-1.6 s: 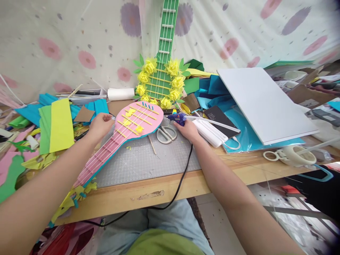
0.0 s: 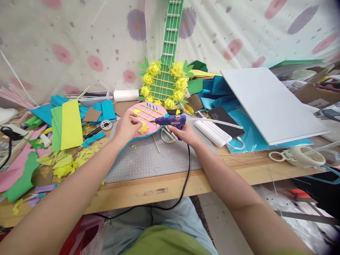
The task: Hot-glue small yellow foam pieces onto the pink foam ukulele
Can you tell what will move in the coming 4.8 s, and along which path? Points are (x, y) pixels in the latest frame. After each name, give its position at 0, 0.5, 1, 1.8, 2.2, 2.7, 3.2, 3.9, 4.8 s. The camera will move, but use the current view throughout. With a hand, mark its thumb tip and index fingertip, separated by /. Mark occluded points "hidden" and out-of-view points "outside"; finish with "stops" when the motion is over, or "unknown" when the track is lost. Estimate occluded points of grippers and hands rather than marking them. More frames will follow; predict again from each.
blue hot glue gun: (172, 121) (169, 123) (170, 123) (190, 110) (187, 113) (187, 112) (186, 113) stops
small yellow foam piece: (139, 120) (146, 125) (147, 125) (127, 117) (126, 117) (128, 118) (132, 122) hidden hidden
left hand: (140, 125)/(136, 118) (143, 126)/(139, 118) (146, 127)/(141, 120) (130, 121)/(123, 113) (129, 120)/(123, 111) (128, 118)/(125, 113) (136, 130)/(134, 121) (142, 133)/(138, 123) (144, 127)/(144, 125)
right hand: (167, 126)/(171, 131) (165, 128)/(169, 132) (165, 128)/(169, 131) (184, 112)/(184, 120) (182, 114)/(183, 121) (182, 114)/(182, 121) (181, 115)/(182, 122) (179, 116)/(181, 121) (179, 116)/(181, 118)

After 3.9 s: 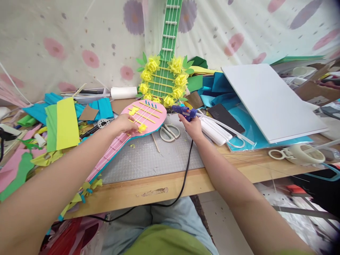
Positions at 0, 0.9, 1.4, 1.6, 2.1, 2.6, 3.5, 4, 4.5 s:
blue hot glue gun: (184, 112) (184, 112) (184, 112) (184, 112) (184, 112) (184, 112) (183, 112) (182, 113) (173, 120)
small yellow foam piece: hidden hidden hidden hidden hidden hidden hidden (131, 116) (144, 117)
left hand: (141, 132)/(136, 122) (143, 126)/(142, 124) (139, 123)/(141, 122) (141, 123)/(143, 121) (142, 120)/(141, 119) (134, 115)/(135, 115) (133, 127)/(128, 126) (132, 120)/(129, 119) (145, 120)/(142, 121)
right hand: (179, 114)/(181, 119) (179, 114)/(180, 116) (179, 114)/(180, 117) (179, 114)/(180, 117) (179, 114)/(180, 117) (179, 114)/(181, 118) (178, 115)/(180, 118) (177, 116)/(178, 121) (166, 126)/(167, 127)

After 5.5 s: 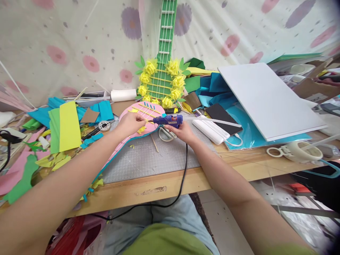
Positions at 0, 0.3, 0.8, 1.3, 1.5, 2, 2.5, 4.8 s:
blue hot glue gun: (169, 120) (171, 118) (180, 116) stops
left hand: (146, 123)/(145, 126) (149, 125)/(148, 127) (142, 124)/(140, 120) (143, 126)/(141, 121) (144, 127)/(140, 124) (158, 137)/(157, 118) (154, 140)/(152, 119) (109, 146)/(107, 137)
right hand: (164, 126)/(165, 126) (165, 123)/(168, 126) (177, 119)/(182, 121) (180, 128)/(189, 124) (173, 135)/(182, 134) (158, 119)/(160, 119) (149, 119)/(154, 122) unknown

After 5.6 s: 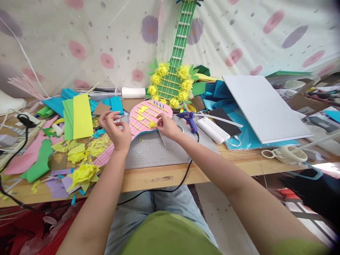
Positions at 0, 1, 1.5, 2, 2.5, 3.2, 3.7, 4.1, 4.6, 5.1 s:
left hand: (122, 125)/(119, 113) (123, 133)/(121, 122) (124, 132)/(122, 122) (124, 132)/(122, 123) (125, 123)/(123, 114) (139, 117)/(137, 115) (156, 112)/(154, 110) (158, 112)/(153, 110) (152, 114)/(146, 111) (137, 112)/(133, 112)
right hand: (160, 127)/(157, 119) (156, 127)/(156, 120) (157, 128)/(155, 120) (157, 128)/(156, 120) (169, 126)/(167, 123) (178, 123)/(177, 122) (180, 123)/(180, 125) (186, 121)/(195, 128) (183, 120)/(187, 120) (185, 117)/(188, 120)

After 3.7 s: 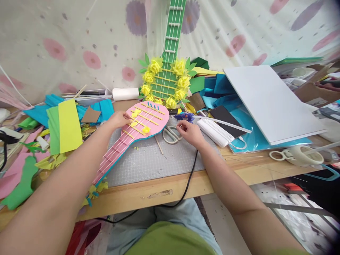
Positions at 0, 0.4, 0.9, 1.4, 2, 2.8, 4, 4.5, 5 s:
blue hot glue gun: (185, 117) (186, 117) (186, 118) (186, 115) (176, 123) (171, 126) (184, 118) stops
small yellow foam piece: hidden hidden (129, 118) (126, 115) (143, 126) (146, 128) (142, 127) hidden hidden
left hand: (149, 119)/(146, 116) (151, 118)/(146, 116) (145, 121)/(138, 118) (129, 118)/(125, 118) (146, 129)/(141, 126) (149, 128)/(144, 127) (139, 127)/(140, 127) (142, 128)/(141, 129) (142, 129)/(142, 130)
right hand: (178, 128)/(178, 129) (184, 124)/(194, 131) (181, 123)/(186, 121) (183, 120)/(187, 121) (172, 130)/(174, 135) (166, 134)/(170, 136) (178, 121)/(182, 129) stops

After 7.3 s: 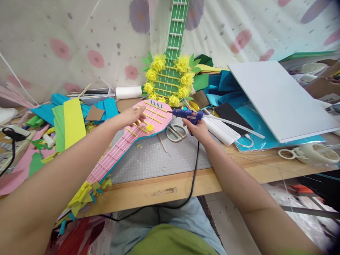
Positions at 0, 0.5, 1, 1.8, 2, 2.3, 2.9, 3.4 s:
blue hot glue gun: (188, 114) (189, 114) (188, 114) (184, 118) (183, 119) (183, 119) (182, 120) (175, 129)
small yellow foam piece: hidden hidden hidden (142, 125) (145, 131) (141, 131) (143, 132) (149, 136)

